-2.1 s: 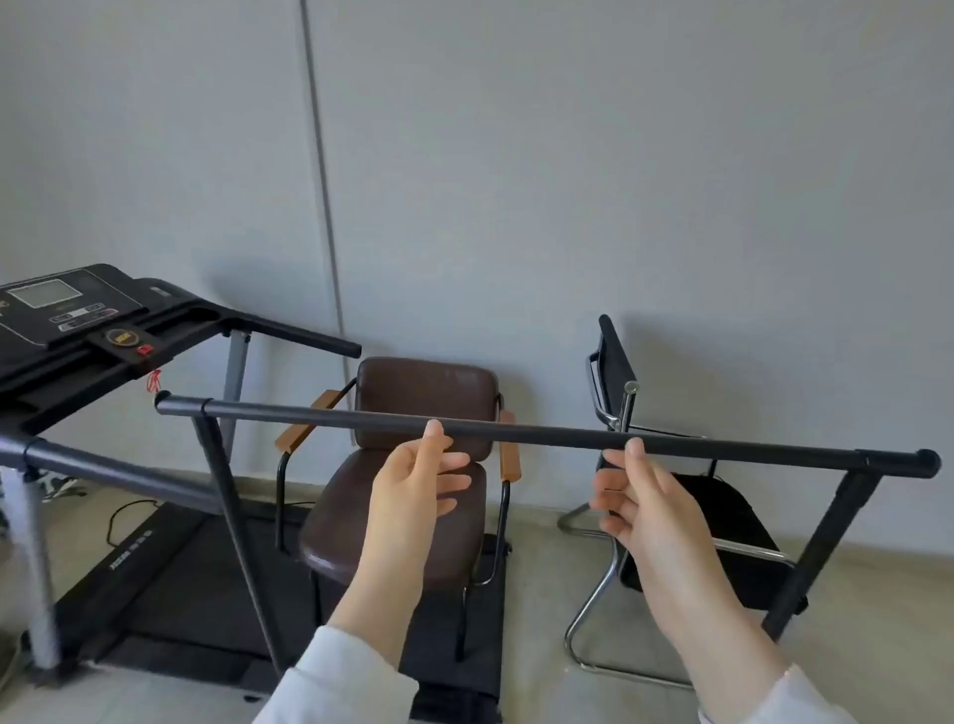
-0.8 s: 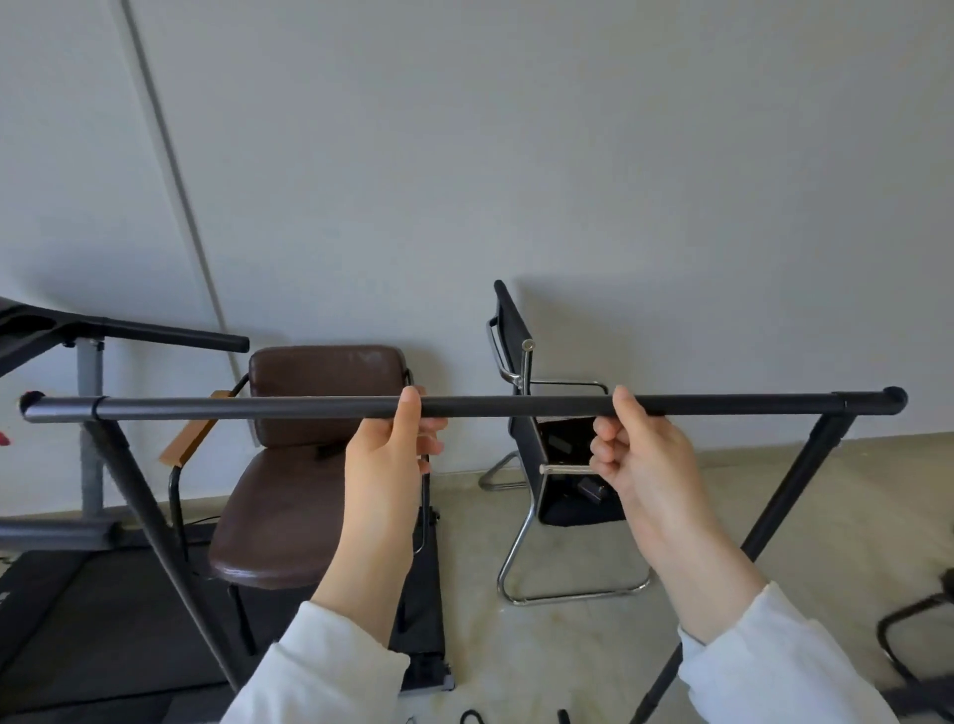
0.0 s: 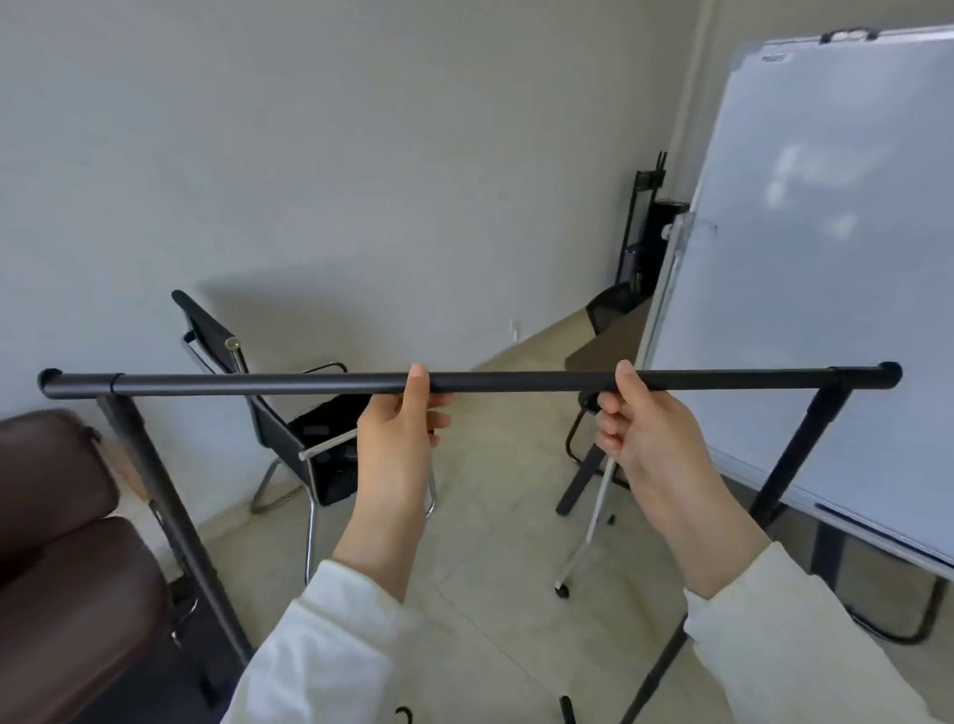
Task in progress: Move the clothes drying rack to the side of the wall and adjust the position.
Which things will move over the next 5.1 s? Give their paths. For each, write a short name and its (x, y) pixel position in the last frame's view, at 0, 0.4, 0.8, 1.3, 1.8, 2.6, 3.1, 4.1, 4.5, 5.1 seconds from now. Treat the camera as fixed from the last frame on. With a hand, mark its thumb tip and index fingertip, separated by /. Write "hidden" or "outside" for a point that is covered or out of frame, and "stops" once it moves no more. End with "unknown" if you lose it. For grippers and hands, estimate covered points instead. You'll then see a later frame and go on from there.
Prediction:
black clothes drying rack: (477, 382) (889, 471) outside outside hidden hidden hidden hidden hidden hidden
left hand: (417, 362)/(449, 387) (775, 422)/(818, 457) outside outside unknown
right hand: (621, 363)/(609, 394) outside outside unknown

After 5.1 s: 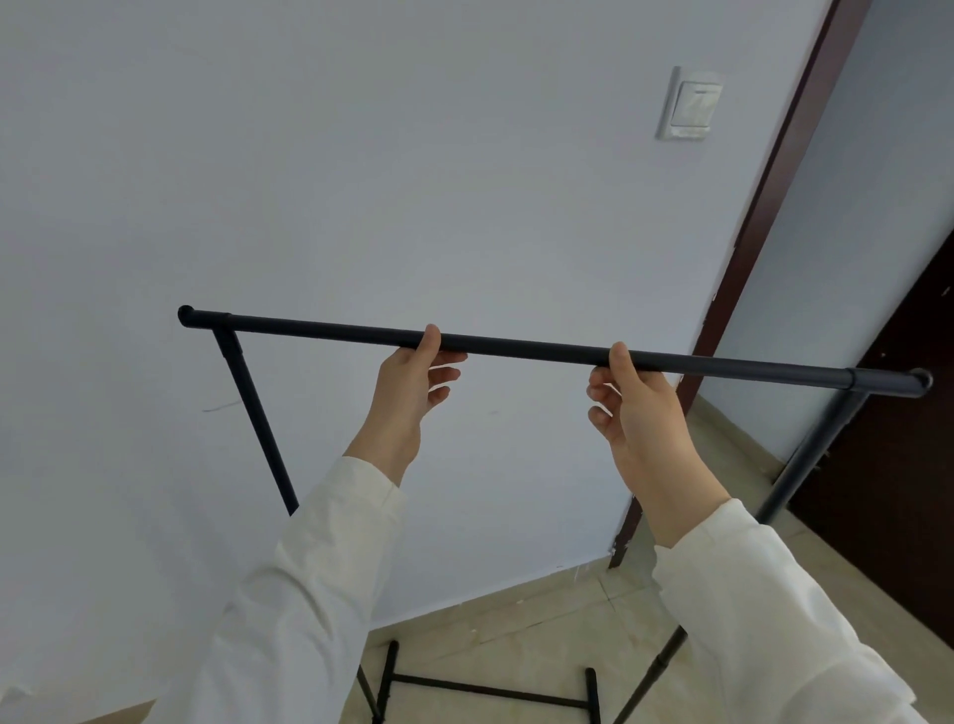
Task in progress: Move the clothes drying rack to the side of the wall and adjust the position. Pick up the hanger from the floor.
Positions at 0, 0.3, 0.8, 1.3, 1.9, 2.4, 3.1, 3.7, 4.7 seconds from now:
black clothes drying rack: (507, 348) (507, 348) (528, 354) (528, 354) (549, 343) (526, 305) (573, 290) (623, 284) hidden
left hand: (434, 322)/(454, 337) (432, 323)/(453, 337) (478, 358)/(493, 382) (830, 370)/(812, 336) (772, 357)/(750, 353) (714, 289)/(692, 290) (710, 269)/(688, 271) (746, 272)/(731, 256) unknown
right hand: (616, 344)/(600, 355) (613, 345)/(597, 356) (639, 393)/(621, 407) (814, 484)/(817, 467) (760, 462)/(760, 453) (706, 387)/(707, 377) (696, 352)/(699, 349) (726, 358)/(722, 353) unknown

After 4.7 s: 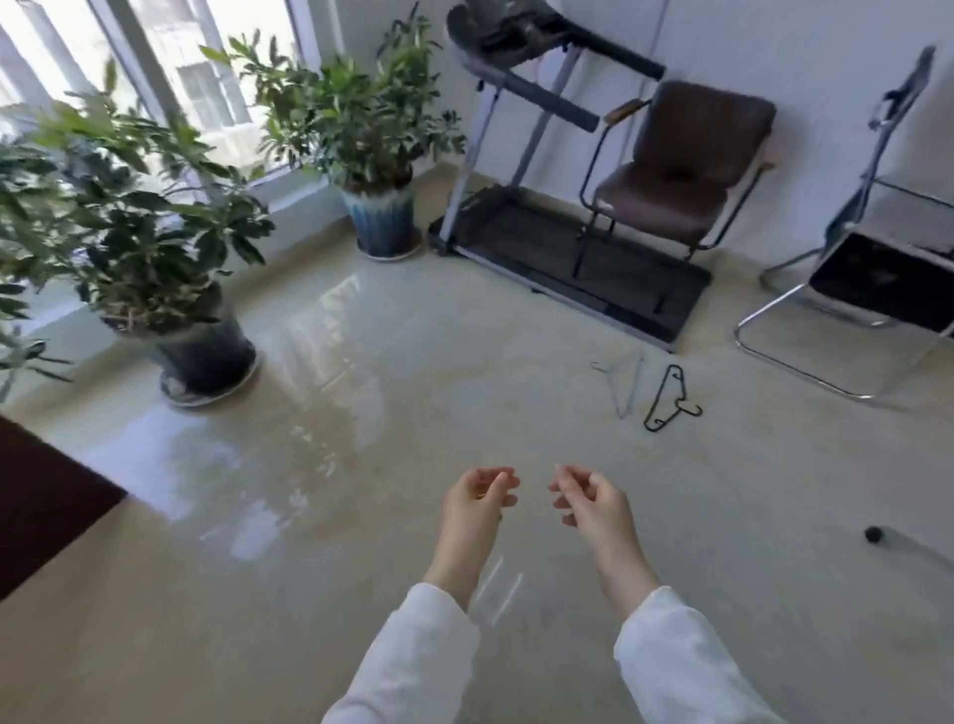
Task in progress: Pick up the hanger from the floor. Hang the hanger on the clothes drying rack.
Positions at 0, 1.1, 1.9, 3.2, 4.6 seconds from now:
blue wire hanger: (623, 384) (623, 384) (623, 384) (637, 376) (746, 325)
black plastic hanger: (668, 399) (668, 399) (668, 399) (669, 395) (754, 318)
left hand: (505, 475)/(515, 473) (641, 275)/(642, 282) (645, 327)/(646, 329) (630, 369)/(631, 368) (772, 315)/(762, 311)
right hand: (556, 468)/(553, 473) (715, 305)/(711, 309) (696, 350)/(697, 355) (676, 398)/(676, 401) (759, 320)/(757, 316)

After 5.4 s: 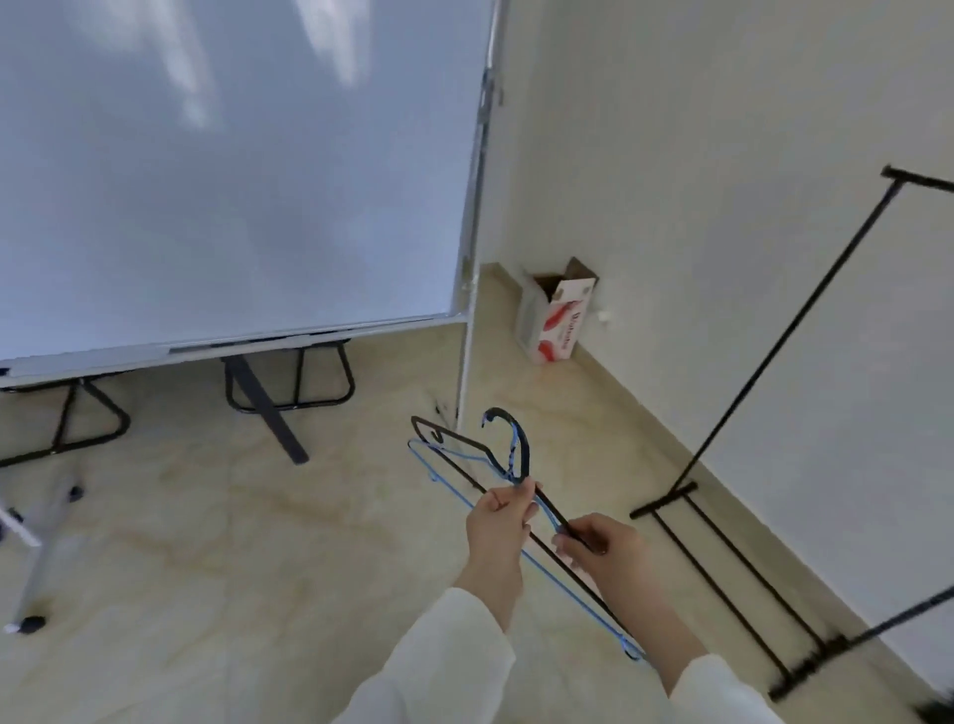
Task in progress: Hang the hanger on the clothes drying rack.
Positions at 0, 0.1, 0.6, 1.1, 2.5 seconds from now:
blue wire hanger: (514, 530) (579, 499) (796, 361) outside outside
black plastic hanger: (522, 515) (588, 483) (804, 348) outside outside
left hand: (533, 484)/(529, 496) (597, 454)/(594, 468) (826, 351)/(837, 355) outside outside
right hand: (555, 542)/(557, 545) (615, 510)/(618, 512) (833, 378)/(834, 381) outside outside

